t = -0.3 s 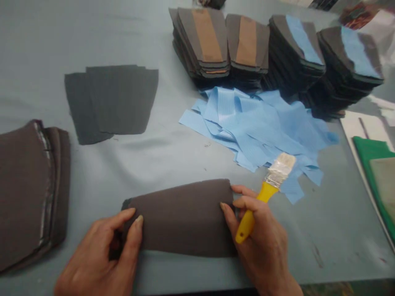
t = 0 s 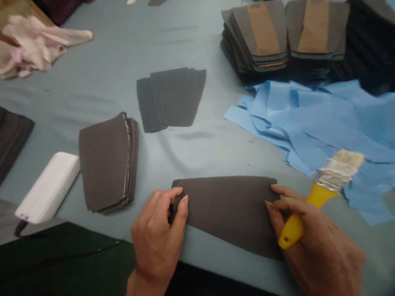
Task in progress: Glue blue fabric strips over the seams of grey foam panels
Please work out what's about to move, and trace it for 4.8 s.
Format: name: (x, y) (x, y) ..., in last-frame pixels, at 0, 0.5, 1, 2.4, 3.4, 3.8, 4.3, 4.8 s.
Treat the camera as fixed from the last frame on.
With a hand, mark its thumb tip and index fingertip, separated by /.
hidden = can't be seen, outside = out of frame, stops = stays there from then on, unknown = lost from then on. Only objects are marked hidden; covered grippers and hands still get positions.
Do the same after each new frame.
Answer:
yellow-handled glue brush: (319, 197) (319, 195) (310, 201) (312, 204) (251, 188) (273, 190) (294, 197) (245, 169)
left hand: (182, 196)/(181, 192) (181, 198)/(181, 190) (181, 199)/(182, 189) (220, 215)/(216, 180) (216, 213)/(217, 181) (221, 217)/(216, 180) stops
right hand: (272, 204)/(274, 203) (274, 202)/(275, 204) (260, 213)/(273, 206) (264, 213)/(275, 210) (224, 222)/(226, 201) (239, 231)/(248, 203) (258, 235)/(267, 205) (214, 189)/(221, 166)

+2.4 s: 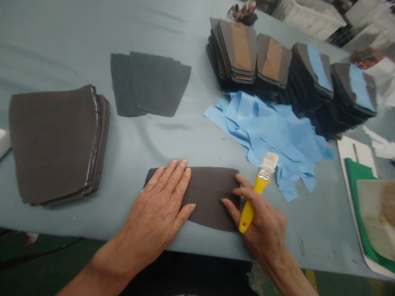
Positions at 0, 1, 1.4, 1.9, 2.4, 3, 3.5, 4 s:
yellow-handled glue brush: (260, 187) (220, 178) (236, 179) (249, 184) (218, 160) (234, 170) (236, 171) (236, 174)
left hand: (193, 201)/(191, 171) (189, 200)/(192, 172) (194, 204)/(192, 171) (194, 204)/(191, 170) (193, 203)/(192, 171) (193, 202)/(190, 171) (216, 205)/(216, 175) (201, 205)/(192, 169)
right hand: (228, 196)/(236, 194) (195, 208)/(199, 189) (207, 215)/(217, 190) (222, 217)/(231, 190) (190, 177)/(198, 156) (211, 187)/(214, 171) (221, 188)/(215, 175) (216, 189)/(214, 178)

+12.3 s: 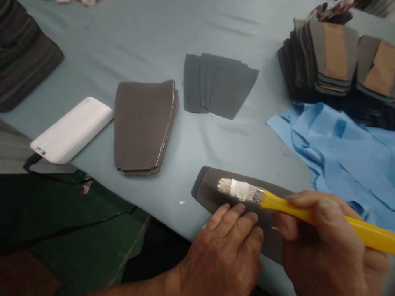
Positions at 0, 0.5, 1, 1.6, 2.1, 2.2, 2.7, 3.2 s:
yellow-handled glue brush: (296, 210) (265, 204) (270, 198) (263, 206) (275, 198) (274, 201) (280, 204) (276, 197)
left hand: (265, 253)/(264, 229) (261, 244)/(264, 218) (257, 247)/(262, 222) (261, 249)/(264, 223) (260, 246)/(263, 220) (258, 243)/(261, 219) (258, 241)/(263, 224) (258, 242)/(263, 221)
right hand: (302, 199)/(286, 208) (258, 190)/(245, 200) (256, 180)/(247, 189) (254, 188)/(241, 204) (271, 180)/(260, 191) (270, 185)/(256, 195) (276, 189)/(260, 199) (280, 184)/(263, 191)

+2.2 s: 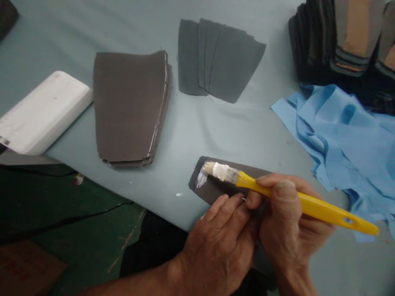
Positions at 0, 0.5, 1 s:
right hand: (277, 177)/(259, 188) (283, 181)/(263, 192) (290, 176)/(268, 183)

